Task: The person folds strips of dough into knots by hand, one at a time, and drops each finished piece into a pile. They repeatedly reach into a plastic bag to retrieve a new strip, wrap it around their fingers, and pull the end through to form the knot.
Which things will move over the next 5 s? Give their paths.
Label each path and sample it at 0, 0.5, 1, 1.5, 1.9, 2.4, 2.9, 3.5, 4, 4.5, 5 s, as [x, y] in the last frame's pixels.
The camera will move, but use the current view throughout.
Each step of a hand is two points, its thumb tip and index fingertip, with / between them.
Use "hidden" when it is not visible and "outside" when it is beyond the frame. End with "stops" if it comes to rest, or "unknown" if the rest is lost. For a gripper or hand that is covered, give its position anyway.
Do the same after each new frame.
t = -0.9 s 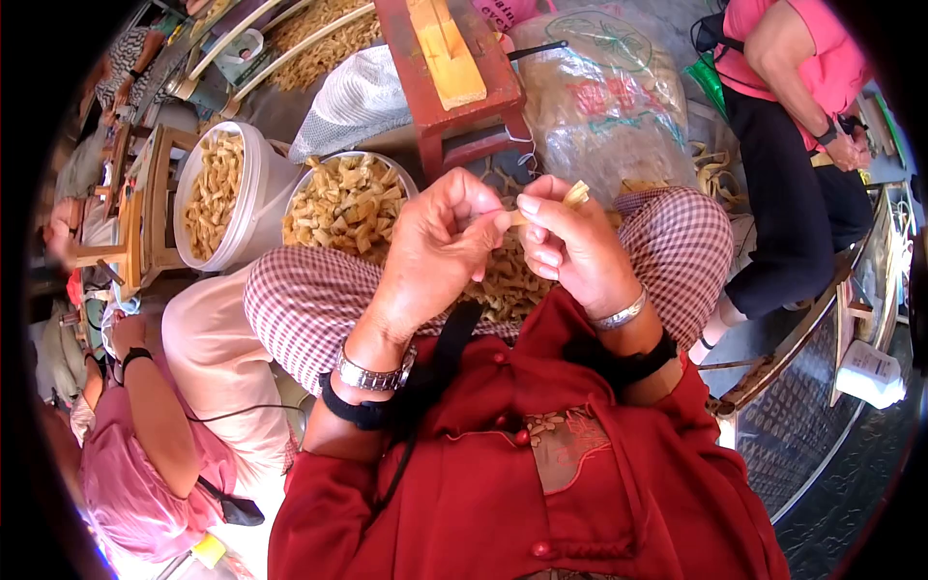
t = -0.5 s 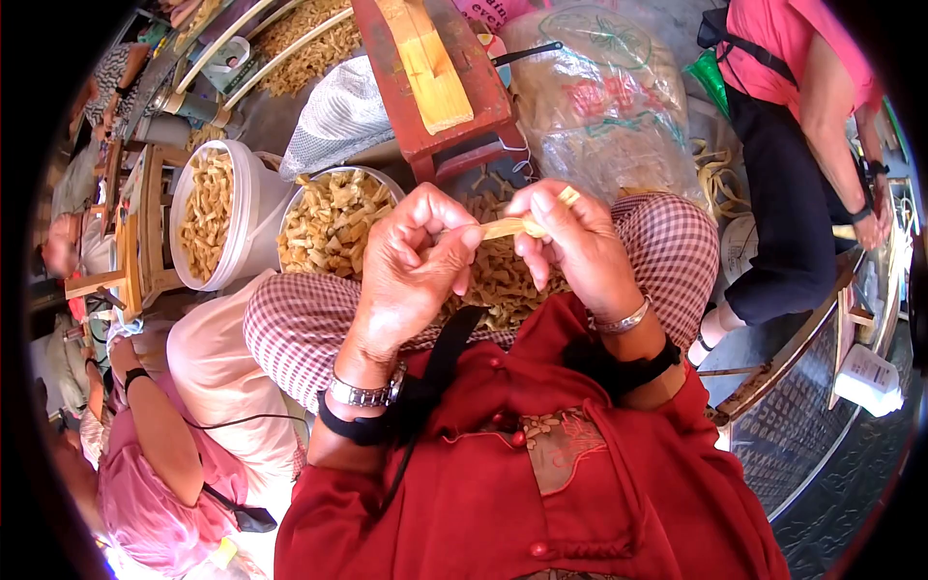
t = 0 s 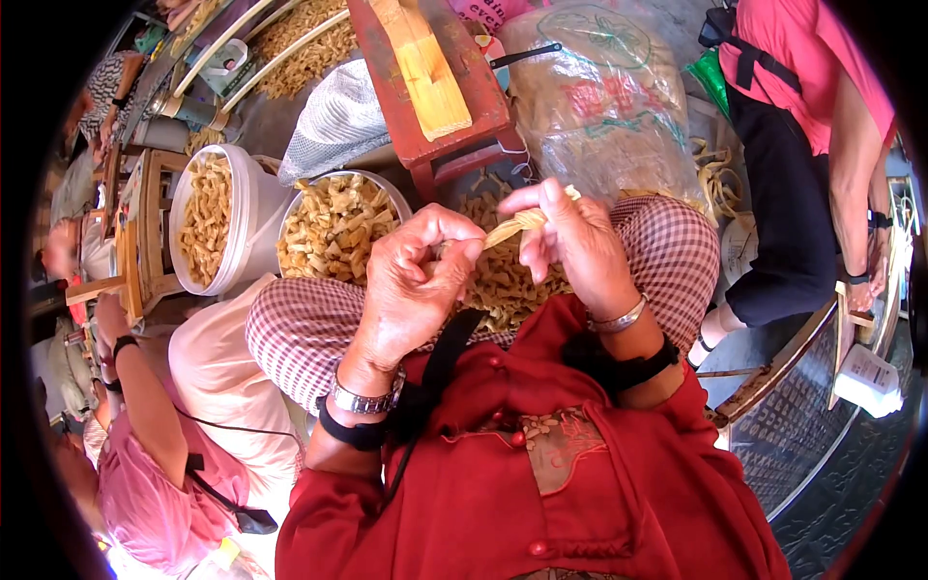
pale yellow dough strip: [519, 222] [498, 235] [417, 29] [445, 58] hidden hidden hidden hidden hidden hidden hidden
pale yellow dough strip: hidden hidden hidden hidden hidden hidden hidden [562, 196] [520, 213] [526, 266] [554, 277]
left hand: [477, 250]/[478, 248] [450, 252]/[451, 254] [375, 34]/[374, 40] [386, 61]/[386, 62] [373, 92]/[379, 96] [400, 107]/[399, 117] [434, 128]/[431, 138] [499, 183]/[492, 211] [520, 194]/[528, 205] [538, 246]/[543, 236] [560, 254]/[558, 280]
right hand: [549, 181]/[520, 217] [522, 210]/[530, 213] [445, 6]/[446, 17] [450, 41]/[456, 48] [524, 100]/[550, 121] [564, 225]/[565, 219] [559, 230]/[569, 234] [582, 174]/[580, 175] [556, 229]/[544, 226] [530, 253]/[532, 222] [447, 347]/[451, 336]

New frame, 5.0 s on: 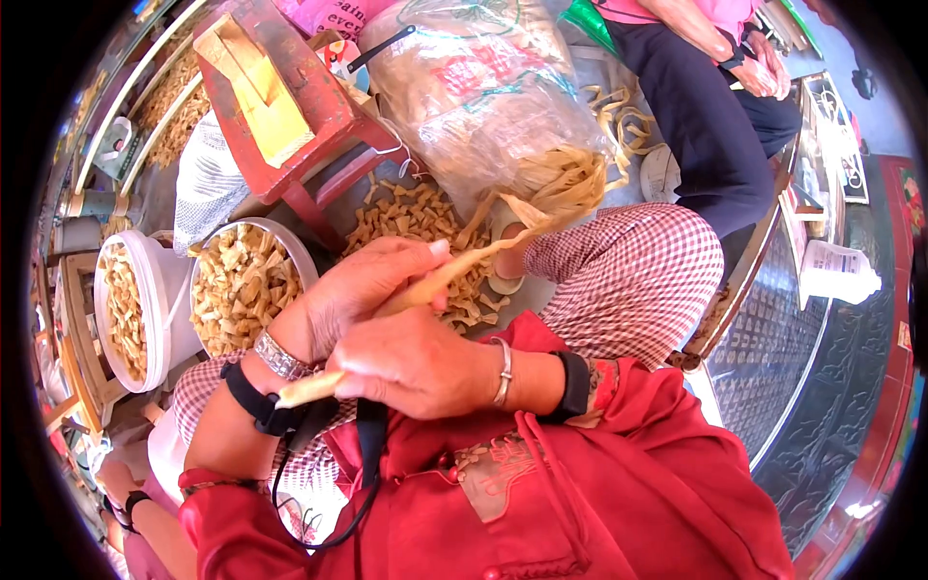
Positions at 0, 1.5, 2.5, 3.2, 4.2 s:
pale yellow dough strip: [442, 275] [298, 134] [265, 157] [263, 140] [225, 113]
left hand: [445, 246]/[454, 275] [297, 105]/[293, 47] [190, 118]/[273, 116] [230, 135]/[234, 134] [249, 159]/[261, 189]
right hand: [345, 391]/[349, 376] [288, 84]/[290, 107] [323, 138]/[322, 151] [293, 136]/[318, 151] [237, 102]/[257, 103]

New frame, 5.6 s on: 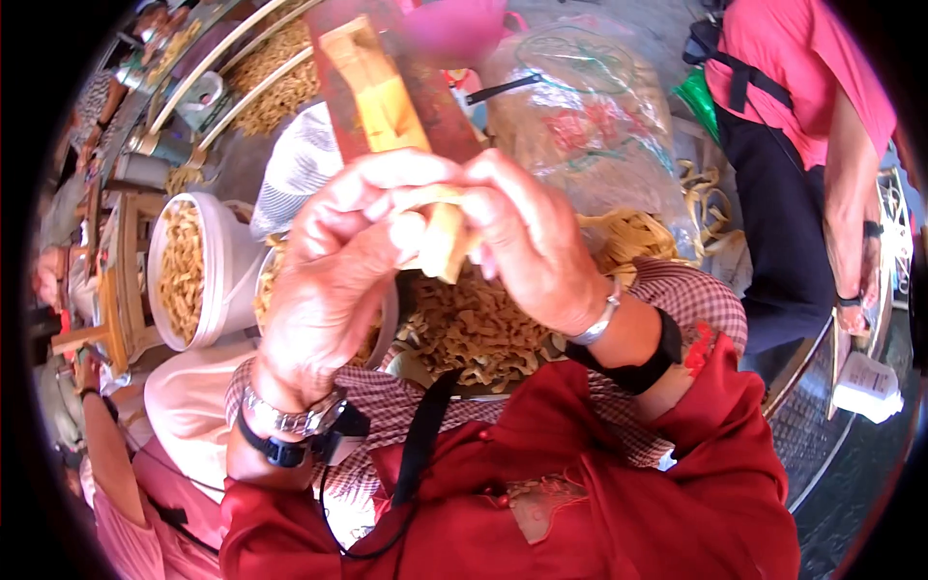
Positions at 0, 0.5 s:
pale yellow dough strip: [439, 229] [451, 245]
left hand: [412, 224]/[443, 159] [417, 194]/[468, 187]
right hand: [460, 197]/[454, 201] [475, 180]/[466, 165]

